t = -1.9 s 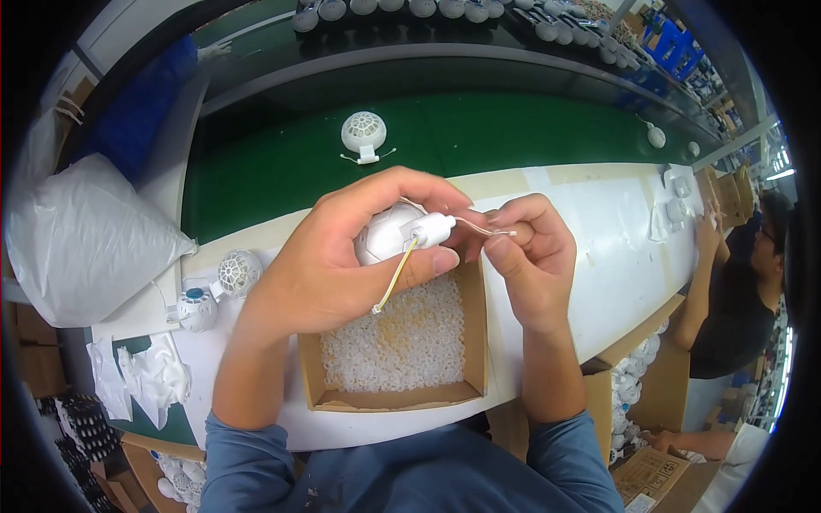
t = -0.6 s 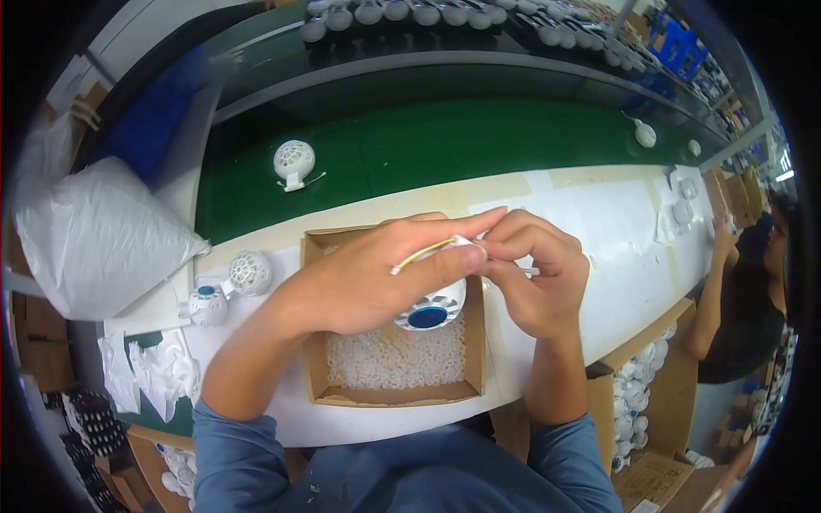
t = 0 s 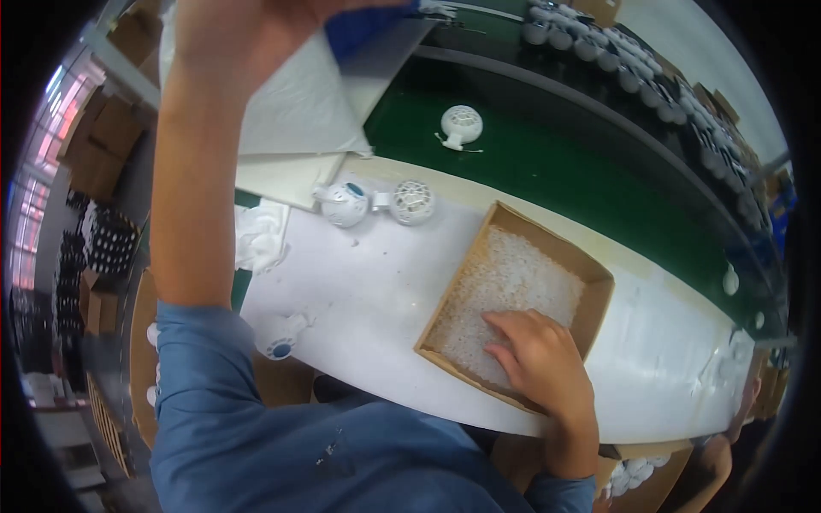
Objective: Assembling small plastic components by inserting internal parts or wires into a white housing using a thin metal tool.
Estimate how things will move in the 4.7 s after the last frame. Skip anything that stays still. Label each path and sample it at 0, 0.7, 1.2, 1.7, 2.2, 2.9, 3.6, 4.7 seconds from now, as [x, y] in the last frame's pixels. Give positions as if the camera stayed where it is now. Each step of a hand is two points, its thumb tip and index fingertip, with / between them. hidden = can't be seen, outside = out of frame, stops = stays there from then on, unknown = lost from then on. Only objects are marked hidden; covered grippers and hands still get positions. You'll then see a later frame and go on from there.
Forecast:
white ball housing with blue cap and wires: [322, 126] [162, 343] hidden hidden hidden hidden hidden hidden
white ball housing with blue cap and wires: [278, 336] [278, 336] [278, 336] [287, 369] [333, 374] [310, 301] [372, 291] [524, 266]
right hand: [494, 346]/[491, 319] [514, 336]/[519, 332] [514, 327]/[519, 325] [503, 326]/[504, 318] [497, 328]/[500, 322] [500, 332]/[501, 324] [513, 330]/[510, 316] [574, 301]/[589, 283]

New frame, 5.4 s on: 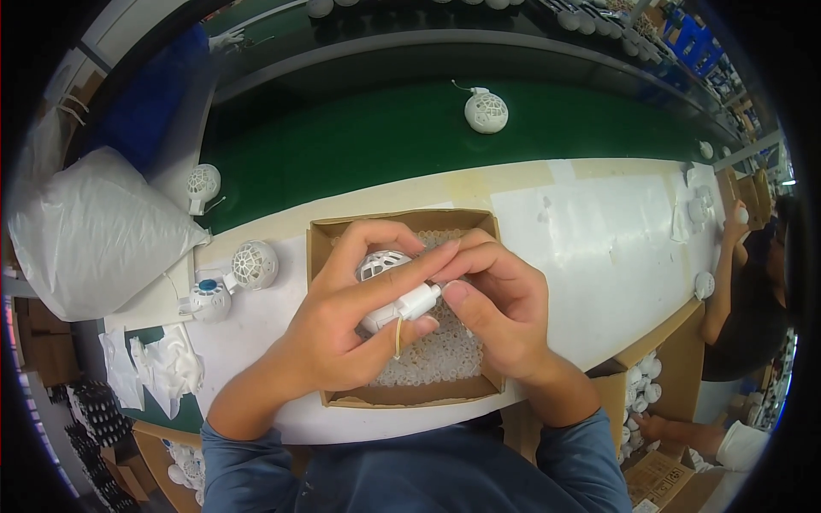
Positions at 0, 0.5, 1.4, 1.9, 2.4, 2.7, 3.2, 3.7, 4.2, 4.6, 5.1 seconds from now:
white ball housing with blue cap and wires: [389, 289] [390, 302] [413, 327] [406, 312] [400, 314] [367, 274] [339, 277] [381, 299] [368, 291] [405, 296] [412, 293]
left hand: [430, 331]/[439, 248] [436, 344]/[430, 230] [442, 304]/[446, 247] [441, 331]/[443, 235] [430, 313]/[434, 244] [390, 275]/[395, 225] [353, 236]/[360, 238] [355, 267]/[413, 230] [367, 234]/[388, 235] [421, 270]/[426, 262] [434, 285]/[434, 266]
right hand: [442, 295]/[435, 272] [438, 298]/[435, 273] [450, 288]/[450, 285] [443, 309]/[437, 279] [442, 288]/[439, 278] [433, 293]/[428, 264] [439, 315]/[441, 311] [421, 330]/[430, 325] [453, 315]/[449, 299] [463, 295]/[463, 269] [469, 286]/[468, 259]

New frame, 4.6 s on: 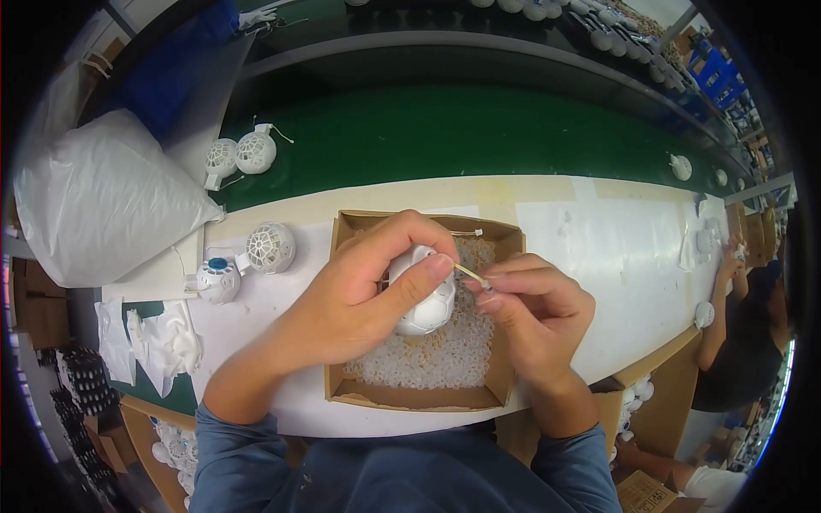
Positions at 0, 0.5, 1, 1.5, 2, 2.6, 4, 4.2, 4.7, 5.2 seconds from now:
white ball housing with blue cap and wires: [421, 292] [428, 290] [446, 299] [436, 321] [430, 308] [161, 366] hidden hidden hidden hidden
white lattice ball housing with wires: [269, 246] [269, 246] [269, 246] [269, 246] [269, 246] [269, 246] [269, 246] [269, 246] [280, 267] [302, 317]
white lattice ball housing with wires: [221, 158] [221, 158] [221, 158] [221, 158] [221, 158] [221, 158] [282, 157] [291, 200] [298, 233] [298, 233]
left hand: [440, 268]/[445, 261] [451, 284]/[453, 266] [475, 334]/[484, 214] [471, 355]/[493, 239] [453, 322]/[470, 230] [159, 389]/[141, 350] [274, 179]/[271, 140] [278, 218]/[281, 175] [268, 311]/[285, 274] [278, 332]/[300, 310]
right hand: [478, 298]/[481, 271] [485, 289]/[487, 262] [486, 287]/[502, 263] [490, 295]/[503, 285] [470, 286]/[479, 272] [450, 333]/[454, 328] [450, 337]/[450, 330] [453, 340]/[452, 335] [450, 346]/[450, 337] [457, 341]/[463, 333]

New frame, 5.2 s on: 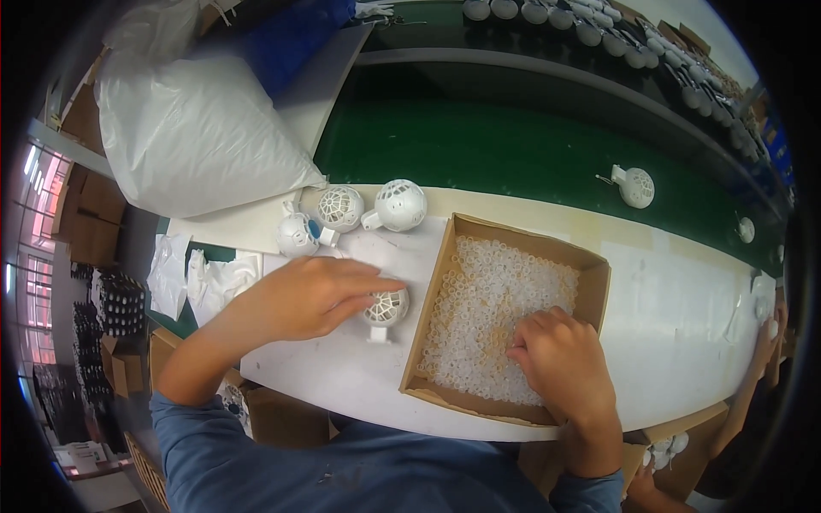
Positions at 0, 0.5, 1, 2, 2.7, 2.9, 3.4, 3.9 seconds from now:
white lattice ball housing with wires: [384, 303] [360, 306] [477, 261] [502, 276] [498, 286] [506, 306] [512, 323] [518, 342]
left hand: [357, 311]/[386, 295] [356, 327]/[377, 314] [482, 247]/[485, 255] [526, 317]/[528, 295] [530, 334]/[529, 312] [537, 360]/[552, 293] [521, 405]/[577, 311] [519, 398]/[578, 289]
right hand: [519, 356]/[526, 349] [521, 350]/[527, 349] [518, 337]/[518, 328] [541, 309]/[546, 294] [542, 324]/[549, 300] [534, 340]/[543, 319] [529, 354]/[536, 336] [531, 361]/[544, 342]

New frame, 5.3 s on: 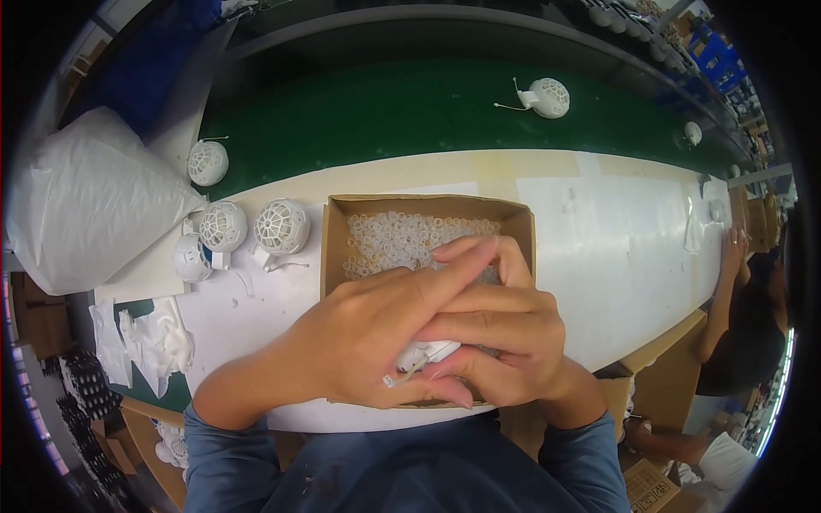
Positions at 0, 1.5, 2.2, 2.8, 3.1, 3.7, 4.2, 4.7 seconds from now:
white lattice ball housing with wires: [426, 353] [438, 342] [426, 361] [427, 348] [431, 369] [368, 295] [346, 257] [359, 258]
left hand: [463, 398]/[496, 242] [427, 371]/[420, 356] [461, 373]/[478, 293] [460, 405]/[474, 251] [451, 406]/[477, 271] [395, 278]/[408, 266] [394, 258]/[398, 246] [395, 261]/[402, 255]
right hand: [431, 367]/[416, 331] [434, 373]/[426, 319] [429, 356]/[417, 329] [475, 332]/[468, 311] [473, 321]/[465, 315] [443, 313]/[440, 308] [462, 288]/[460, 272] [461, 275]/[462, 253]

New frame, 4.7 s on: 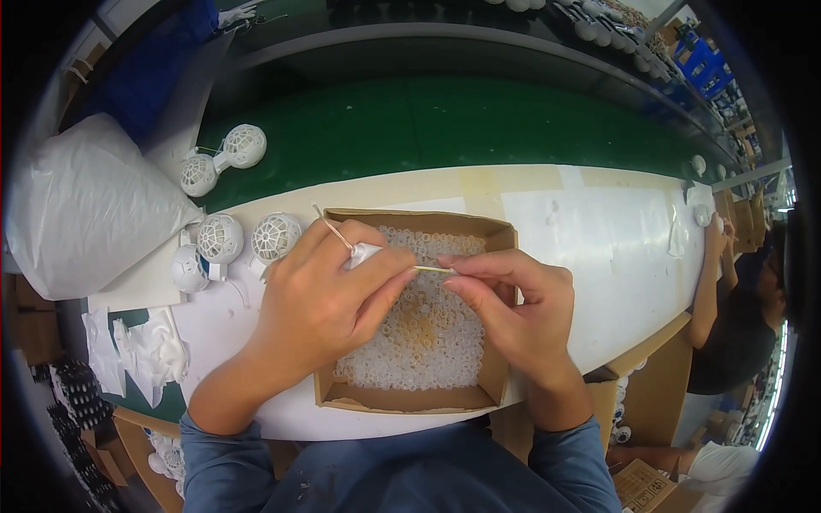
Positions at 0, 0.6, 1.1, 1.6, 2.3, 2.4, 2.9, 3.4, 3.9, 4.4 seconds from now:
white ball housing with blue cap and wires: [189, 268] [189, 268] [189, 268] [189, 268] [189, 268] [189, 268] [192, 264] [172, 280] [356, 286] [381, 338]
white lattice ball housing with wires: [357, 267] [408, 323] [404, 342] [414, 358] [156, 440] [160, 453] hidden hidden hidden hidden
left hand: [390, 270]/[397, 263] [445, 366]/[456, 248] [434, 373]/[448, 243] [447, 398]/[456, 256] [177, 453]/[148, 411] [174, 460]/[147, 427] [207, 280]/[192, 235] [142, 283]/[157, 241] [375, 270]/[403, 254] [405, 341]/[434, 272]
right hand: [452, 282]/[453, 261] [440, 302]/[438, 282] [434, 313]/[429, 296] [441, 318]/[439, 306] [430, 329]/[428, 318] [433, 326]/[434, 316] [428, 315]/[430, 307] [426, 328]/[419, 326] [436, 296]/[431, 281] [455, 278]/[454, 264]

